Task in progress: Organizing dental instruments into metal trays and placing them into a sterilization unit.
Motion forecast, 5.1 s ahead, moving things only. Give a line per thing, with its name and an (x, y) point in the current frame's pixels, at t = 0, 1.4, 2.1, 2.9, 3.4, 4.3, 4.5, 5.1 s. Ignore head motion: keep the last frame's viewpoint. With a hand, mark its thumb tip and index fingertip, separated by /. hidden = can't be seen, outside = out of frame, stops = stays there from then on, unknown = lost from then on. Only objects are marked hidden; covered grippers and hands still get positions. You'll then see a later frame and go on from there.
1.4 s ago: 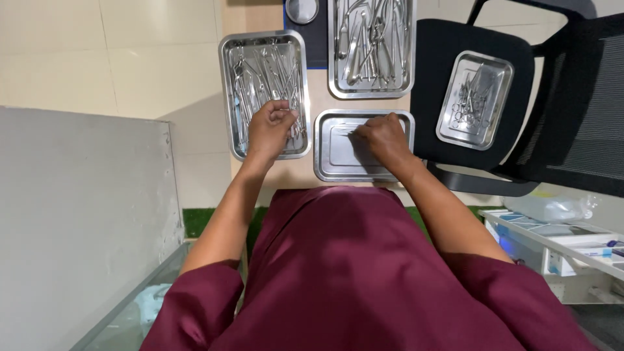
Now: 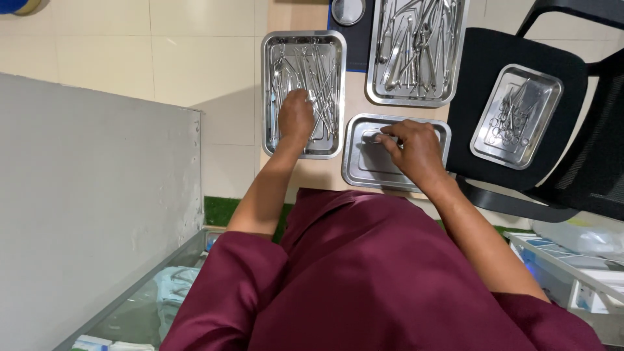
slim steel dental instrument: (308, 98) (394, 117) (389, 128) (300, 112) hidden hidden hidden hidden
left hand: (307, 103)/(306, 96) (384, 140)/(387, 131) (380, 142)/(388, 134) (303, 109)/(299, 104) (314, 100)/(312, 97) (322, 98)/(315, 78) stops
right hand: (379, 139)/(384, 134) (398, 106)/(397, 108) (390, 107)/(397, 113) (379, 128)/(379, 133) (378, 134)/(378, 138) stops

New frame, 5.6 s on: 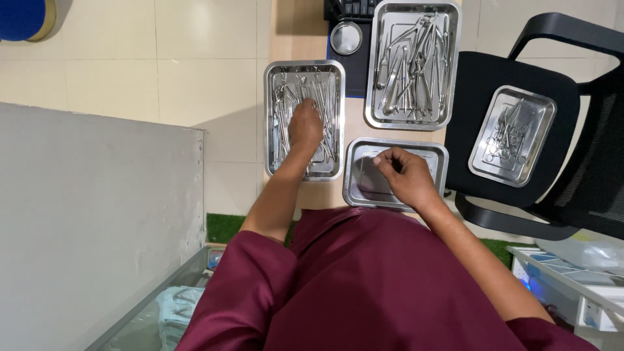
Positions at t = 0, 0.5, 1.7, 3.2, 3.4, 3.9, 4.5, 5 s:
thin steel dental pick: hidden hidden (323, 134) (408, 174) (409, 173) (388, 178) (385, 179) (399, 174)
left hand: (316, 110)/(313, 102) (307, 103)/(307, 102) (324, 113)/(323, 103) (299, 147)/(299, 139) (294, 145)/(294, 138) (290, 148)/(291, 144) (294, 143)/(294, 138) (294, 123)/(289, 115)
right hand: (376, 160)/(379, 165) (377, 160)/(379, 164) (378, 159)/(381, 161) (409, 176)/(408, 171) (400, 172)/(403, 167) (366, 181)/(370, 178) (365, 191)/(371, 189) (448, 177)/(444, 173)

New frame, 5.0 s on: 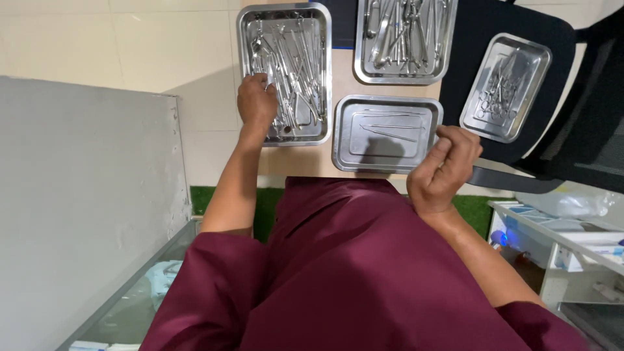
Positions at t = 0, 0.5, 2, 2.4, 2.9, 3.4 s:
left hand: (271, 86)/(266, 77) (277, 114)/(264, 115) (268, 100)/(280, 89) (271, 94)/(276, 87) (283, 92)/(277, 95) (283, 88)/(276, 93)
right hand: (439, 135)/(435, 131) (435, 127)/(442, 123) (399, 131)/(403, 130) (396, 134)/(404, 131) stops

